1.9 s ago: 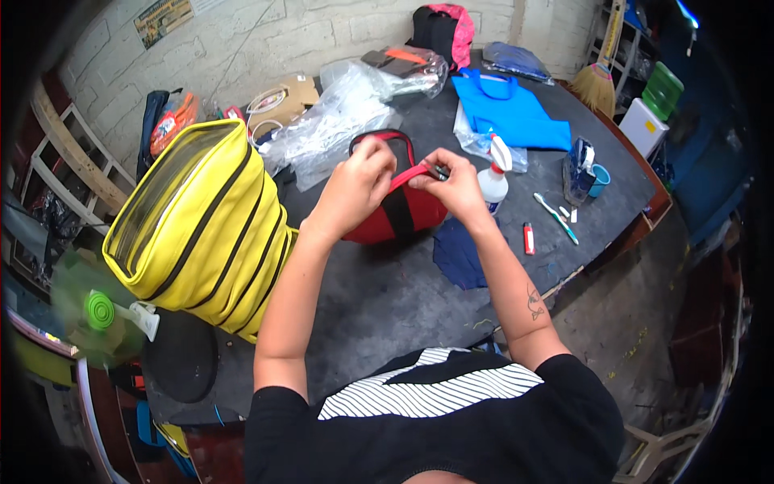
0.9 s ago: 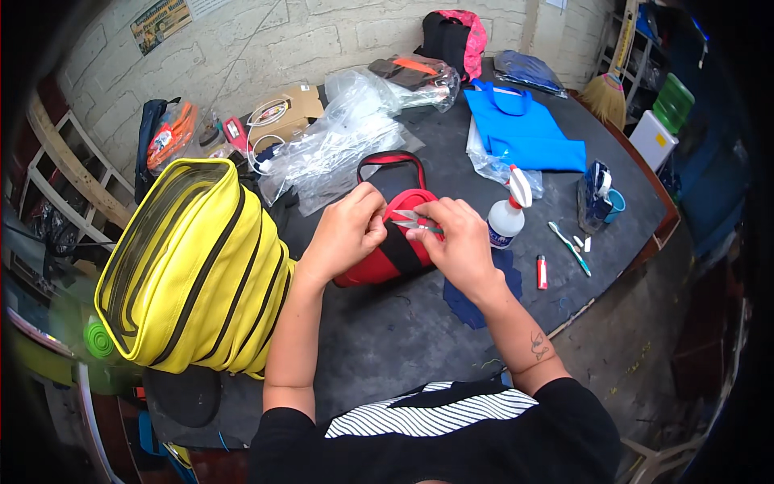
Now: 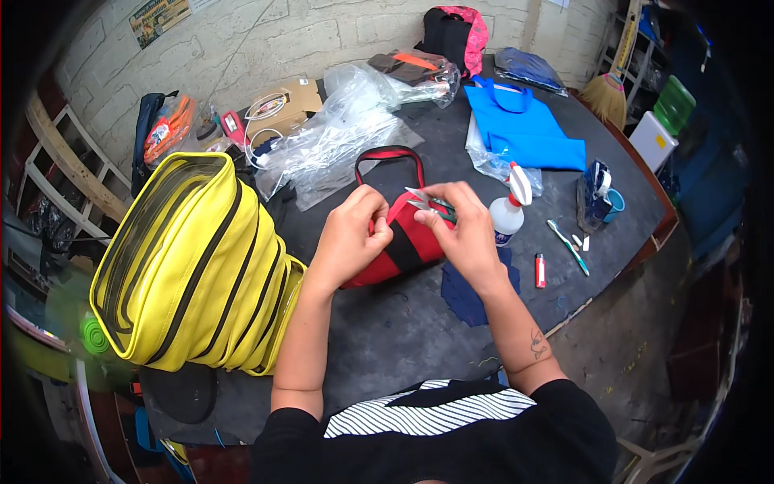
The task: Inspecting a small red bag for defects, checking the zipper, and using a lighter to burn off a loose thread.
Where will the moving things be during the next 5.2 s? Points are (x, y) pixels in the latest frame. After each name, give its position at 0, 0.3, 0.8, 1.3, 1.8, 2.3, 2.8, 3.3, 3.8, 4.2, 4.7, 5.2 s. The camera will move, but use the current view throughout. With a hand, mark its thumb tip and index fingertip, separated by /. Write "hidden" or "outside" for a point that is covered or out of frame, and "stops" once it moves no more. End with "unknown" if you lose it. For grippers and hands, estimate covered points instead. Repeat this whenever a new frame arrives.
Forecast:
small red zippered bag with clear panel: (394, 235) (391, 237) (397, 205) (400, 207) (411, 211) (411, 212) (411, 212) (415, 218) (408, 220) (410, 210) stops
green-handled thread snips: (432, 204) (426, 210) (442, 225) (473, 210) (460, 205) (454, 219) (481, 236) (493, 248) (490, 251) (491, 253) (492, 254) (488, 246)
left hand: (379, 222)/(377, 216) (383, 212)/(382, 204) (413, 211)/(408, 201) (432, 210)/(429, 206) (446, 220)/(440, 214) (436, 219)/(431, 216) (450, 234)/(440, 222) (472, 246)/(461, 237) (470, 248)/(461, 241) (471, 249)/(464, 237) stops
right hand: (420, 217)/(431, 195) (413, 225)/(424, 193) (445, 234)/(446, 215) (472, 215)/(475, 204) (466, 198)/(475, 197) (465, 216)/(473, 214) (494, 239)/(497, 236) (484, 246)/(498, 248) (482, 248)/(498, 251) (484, 249)/(486, 259) (479, 251)/(494, 255) (475, 254)/(483, 259)

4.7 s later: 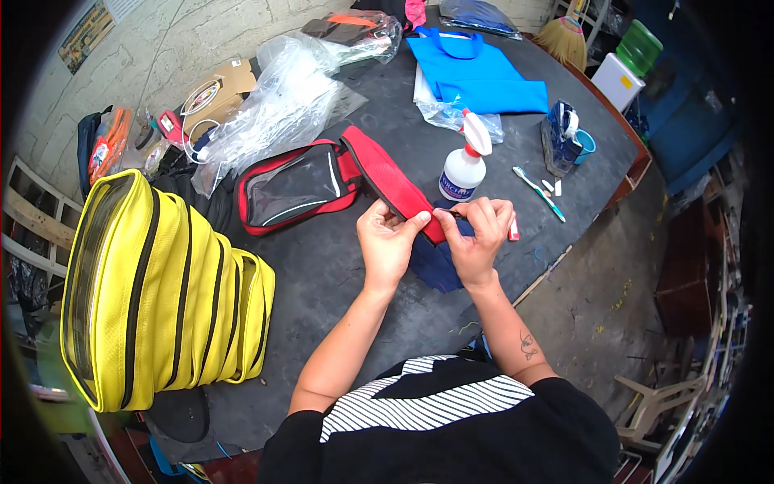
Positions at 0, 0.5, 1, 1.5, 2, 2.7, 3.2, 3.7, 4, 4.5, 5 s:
small red zippered bag with clear panel: (351, 179) (354, 176) (354, 165) (350, 165) (361, 173) (350, 159) (354, 150) (347, 154) (351, 154) (346, 148) (350, 144)
green-handled thread snips: (452, 214) (446, 205) (440, 196) (433, 195) (450, 189) (386, 195) (389, 196) (385, 218) (394, 219) (372, 175) (366, 175)
left hand: (426, 212)/(416, 201) (428, 218)/(423, 200) (403, 199)/(394, 180) (406, 198)/(397, 181) (396, 193)/(378, 162) (335, 164)/(337, 158) (347, 162)/(347, 152) (331, 166)/(334, 160) (340, 164)/(342, 171) (336, 173)/(342, 171) (349, 174)/(352, 168)
right hand: (437, 212)/(455, 215) (433, 216)/(444, 219) (421, 197)/(437, 199) (419, 194)/(437, 198) (450, 201)/(444, 199) (371, 207)/(373, 193) (360, 212)/(373, 178) (379, 198)/(366, 188) (374, 193)/(374, 180) (373, 192)/(376, 167) (374, 186)/(371, 165)

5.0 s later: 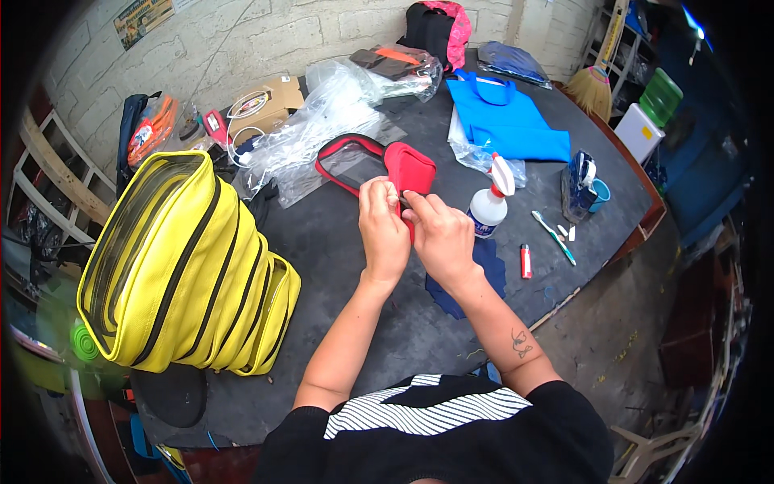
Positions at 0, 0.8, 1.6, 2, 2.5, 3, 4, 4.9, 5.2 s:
small red zippered bag with clear panel: (394, 172) (413, 186) (414, 193) (409, 193) (417, 195) (413, 194) (412, 201) (433, 217) (414, 201)
green-handled thread snips: (405, 201) (462, 199) (453, 204) (453, 197) (474, 200) (488, 197) (514, 193) (498, 188) (485, 203)
left hand: (389, 198)/(393, 193) (430, 192)/(425, 186) (432, 196)/(427, 190) (425, 201)/(420, 193) (442, 212)/(436, 197) (426, 209)/(419, 193) (420, 201)/(425, 180) (380, 181)/(390, 179) (360, 182)/(377, 178)
right hand: (411, 211)/(411, 192) (466, 205)/(470, 194) (465, 213)/(465, 205) (474, 207)/(463, 193) (477, 207)/(478, 191) (474, 235)/(475, 219) (478, 223)/(492, 173) (493, 177)/(487, 179) (485, 176)/(475, 180)

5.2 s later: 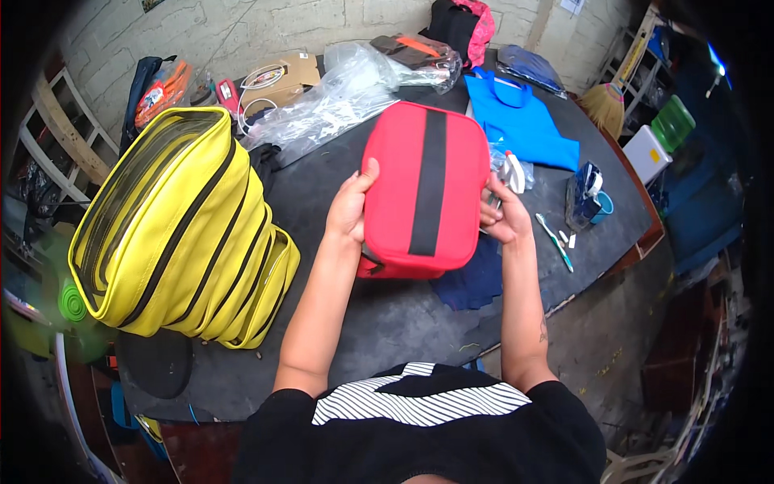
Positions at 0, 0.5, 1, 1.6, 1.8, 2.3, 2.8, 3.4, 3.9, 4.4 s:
small red zippered bag with clear panel: (424, 189) (413, 210) (393, 185) (404, 219) (411, 205) (417, 193) (410, 198) stops
green-handled thread snips: (493, 200) (485, 207) (475, 210) (467, 211) (464, 207) (476, 214) (466, 250) (447, 260) (447, 261) (456, 256)
left hand: (374, 163)/(391, 161) (353, 179)/(375, 173) (335, 194)/(357, 185) (326, 190)/(326, 182) (397, 201)/(396, 197) (420, 237)/(417, 230) (428, 250)/(427, 246) (425, 254)/(424, 248) (425, 255)/(425, 249) (392, 252)/(398, 234)
right hand: (497, 173)/(487, 176) (486, 189)/(487, 194) (453, 210)/(456, 205) (450, 201)/(453, 210) (446, 200)/(451, 208) (463, 206)/(468, 215) (460, 256)/(472, 242) (448, 265)/(454, 257) (448, 263)/(455, 257) (452, 259)/(460, 253)

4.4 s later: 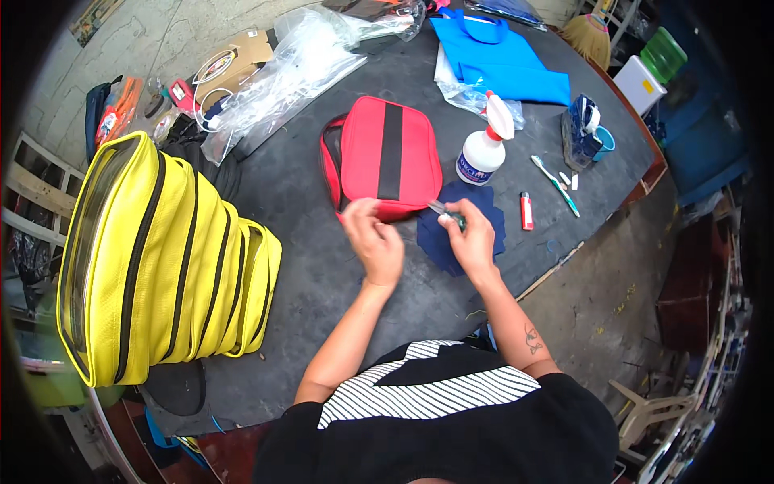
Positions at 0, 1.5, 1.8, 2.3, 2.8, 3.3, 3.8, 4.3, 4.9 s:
small red zippered bag with clear panel: (386, 157) (382, 150) (384, 136) (382, 133) (400, 155) (395, 161) (389, 165) (411, 194) (397, 159)
green-handled thread snips: (447, 214) (415, 197) (416, 209) (413, 215) (378, 227) (393, 239) (420, 215) (448, 227) (481, 241)
left hand: (375, 222)/(377, 202) (393, 209)/(382, 181) (388, 203)/(375, 189) (389, 205)/(375, 193) (389, 222)/(381, 198) (385, 224)/(379, 201) (376, 206)/(368, 183) (318, 129)/(336, 94) (387, 193)/(369, 150)
right hand: (443, 218)/(451, 210) (408, 195)/(415, 179) (413, 208)/(414, 188) (410, 210)/(414, 190) (405, 202)/(414, 187) (413, 212)/(421, 202) (431, 201)/(442, 194) (463, 187)/(460, 155) (488, 134)/(458, 126)

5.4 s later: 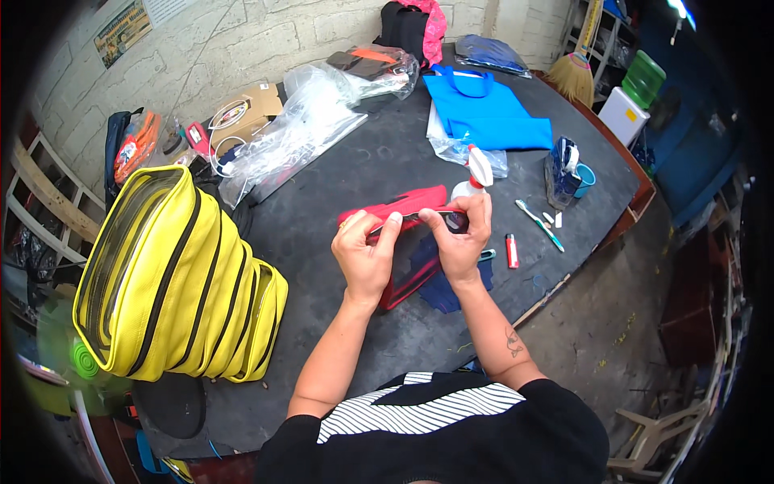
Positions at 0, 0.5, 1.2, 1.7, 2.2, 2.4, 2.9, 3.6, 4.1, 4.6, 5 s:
small red zippered bag with clear panel: (406, 236) (408, 212) (393, 197) (397, 200) (384, 201) (364, 163) (365, 154) (331, 151) (348, 143) (387, 171) (361, 172)
green-handled thread snips: (485, 255) (485, 255) (485, 255) (485, 255) (485, 255) (485, 255) (485, 255) (485, 255) (469, 259) (450, 201) (445, 206)
left hand: (396, 218)/(385, 227) (388, 219)/(391, 215) (358, 219)/(354, 232) (356, 236)/(356, 258) (335, 223)/(344, 231) (312, 193)/(321, 194) (300, 187)/(305, 180) (350, 190)/(330, 171) (380, 178)/(361, 163) (415, 177)/(398, 162) (410, 178)/(393, 173)
right hand: (421, 212)/(449, 203) (482, 153)/(473, 156) (421, 210)/(425, 188) (426, 208)/(442, 204) (418, 167)/(426, 156) (455, 199)/(435, 210) (443, 169)/(435, 160) (401, 197)/(394, 192) (475, 261)/(478, 251) (441, 200)/(448, 194) (437, 207)/(444, 204)

